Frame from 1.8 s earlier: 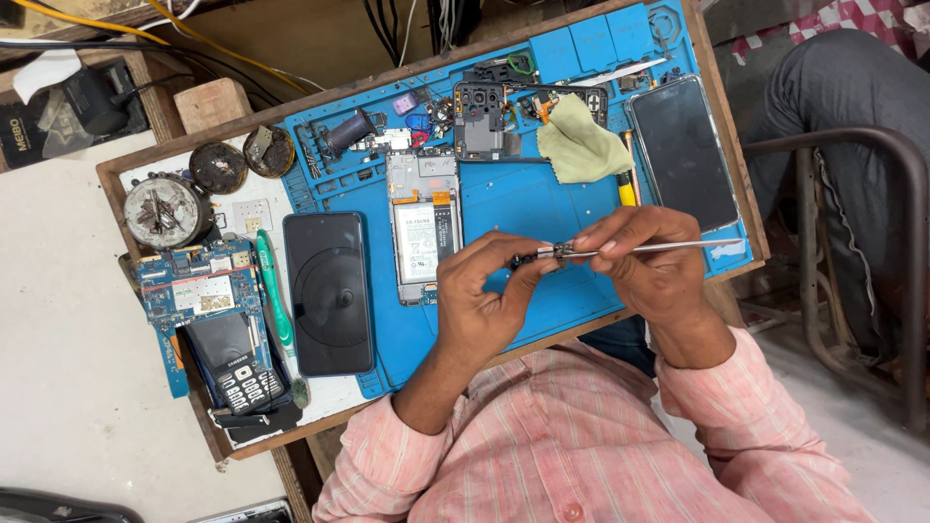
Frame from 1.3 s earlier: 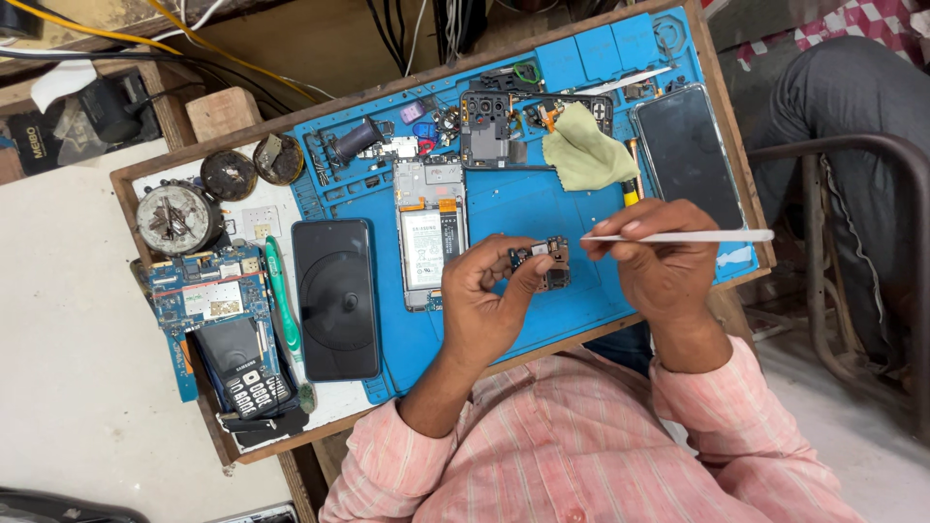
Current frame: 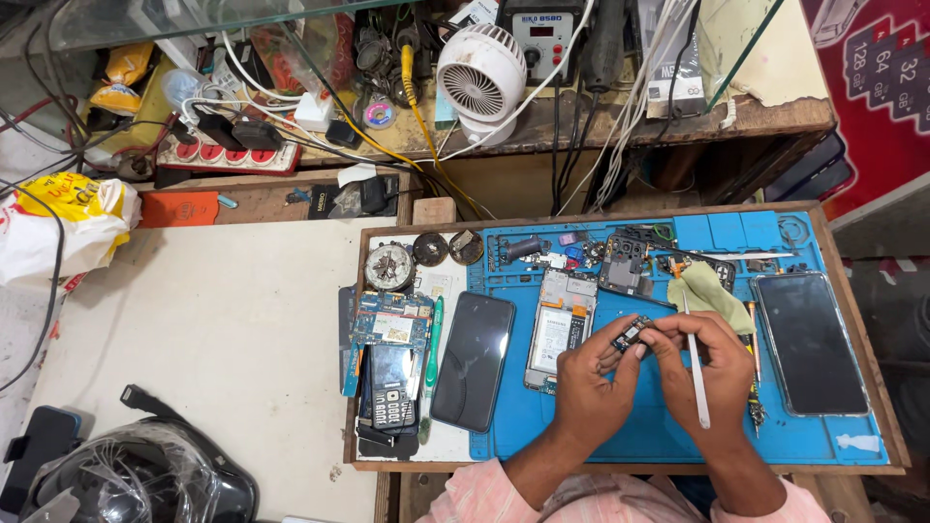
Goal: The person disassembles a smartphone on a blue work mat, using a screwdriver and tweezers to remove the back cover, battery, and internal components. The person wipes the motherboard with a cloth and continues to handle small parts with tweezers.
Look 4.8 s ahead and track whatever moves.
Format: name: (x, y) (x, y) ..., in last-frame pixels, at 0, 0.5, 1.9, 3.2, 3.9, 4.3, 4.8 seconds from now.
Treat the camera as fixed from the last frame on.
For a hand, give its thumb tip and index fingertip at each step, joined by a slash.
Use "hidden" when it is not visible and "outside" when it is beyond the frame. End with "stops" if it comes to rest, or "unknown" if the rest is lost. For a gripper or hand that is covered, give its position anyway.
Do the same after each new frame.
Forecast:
small phone motherboard: (632, 334) (631, 342) (633, 344) (651, 355) (652, 363) (658, 369) (653, 358)
silver metal tweezers: (696, 366) (701, 371) (713, 361) (709, 368) (727, 365) (760, 369) (731, 382)
left hand: (640, 348)/(636, 316) (637, 350)/(638, 325) (637, 351)/(628, 313) (662, 380)/(651, 310) (666, 381)/(669, 323) (659, 387)/(663, 329) (659, 378)/(654, 319)
right hand: (647, 333)/(662, 324) (645, 338)/(656, 334) (660, 341)/(662, 328) (662, 352)/(672, 345) (670, 364)/(682, 350) (708, 347)/(704, 338) (717, 380)/(702, 354)

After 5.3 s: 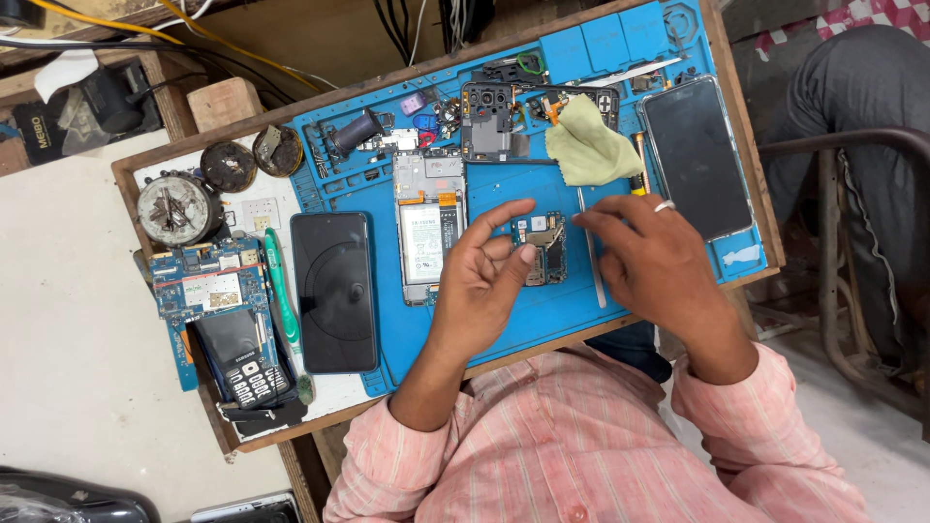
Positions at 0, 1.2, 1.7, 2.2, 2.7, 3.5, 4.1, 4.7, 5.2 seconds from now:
left hand: (533, 252)/(531, 203) (536, 248)/(519, 211) (546, 265)/(520, 195) (547, 263)/(530, 199) (551, 263)/(534, 201) (544, 255)/(531, 211) (538, 247)/(534, 217) stops
right hand: (606, 245)/(580, 219) (560, 243)/(571, 216) (557, 231)/(565, 220) (553, 243)/(556, 233) (553, 233)/(560, 230) (559, 243)/(582, 213) (557, 238)/(573, 228) (554, 240)/(572, 238) (551, 238)/(569, 237)

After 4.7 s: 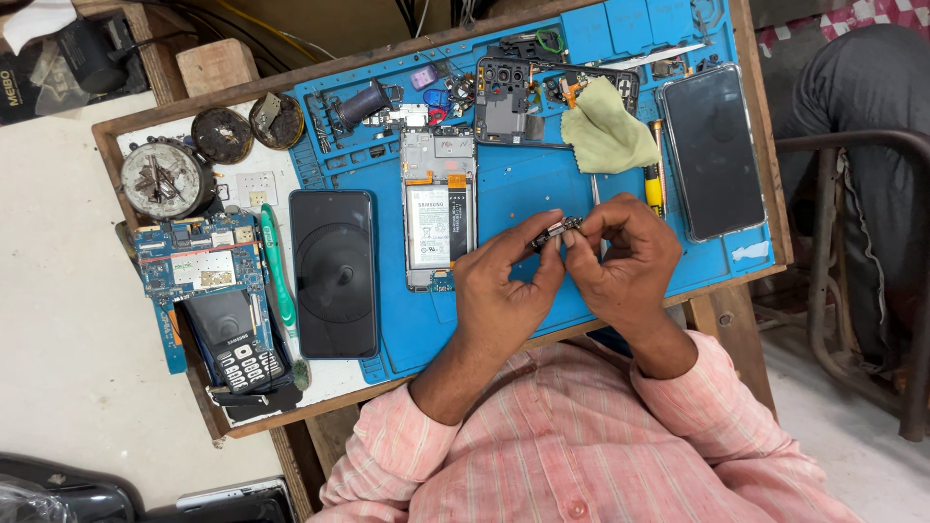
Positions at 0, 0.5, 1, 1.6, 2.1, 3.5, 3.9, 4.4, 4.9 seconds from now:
left hand: (555, 241)/(553, 209) (552, 239)/(550, 209) (552, 244)/(540, 187) (562, 249)/(541, 182) (557, 255)/(549, 194) (560, 251)/(560, 195) (553, 245)/(545, 189) (548, 242)/(547, 189) (550, 246)/(550, 197)
right hand: (569, 231)/(588, 229) (566, 228)/(585, 228) (592, 223)/(605, 204) (580, 237)/(587, 222) (582, 228)/(579, 221) (574, 224)/(580, 222) (566, 226)/(573, 210) (581, 226)/(583, 209) (583, 234)/(580, 206)

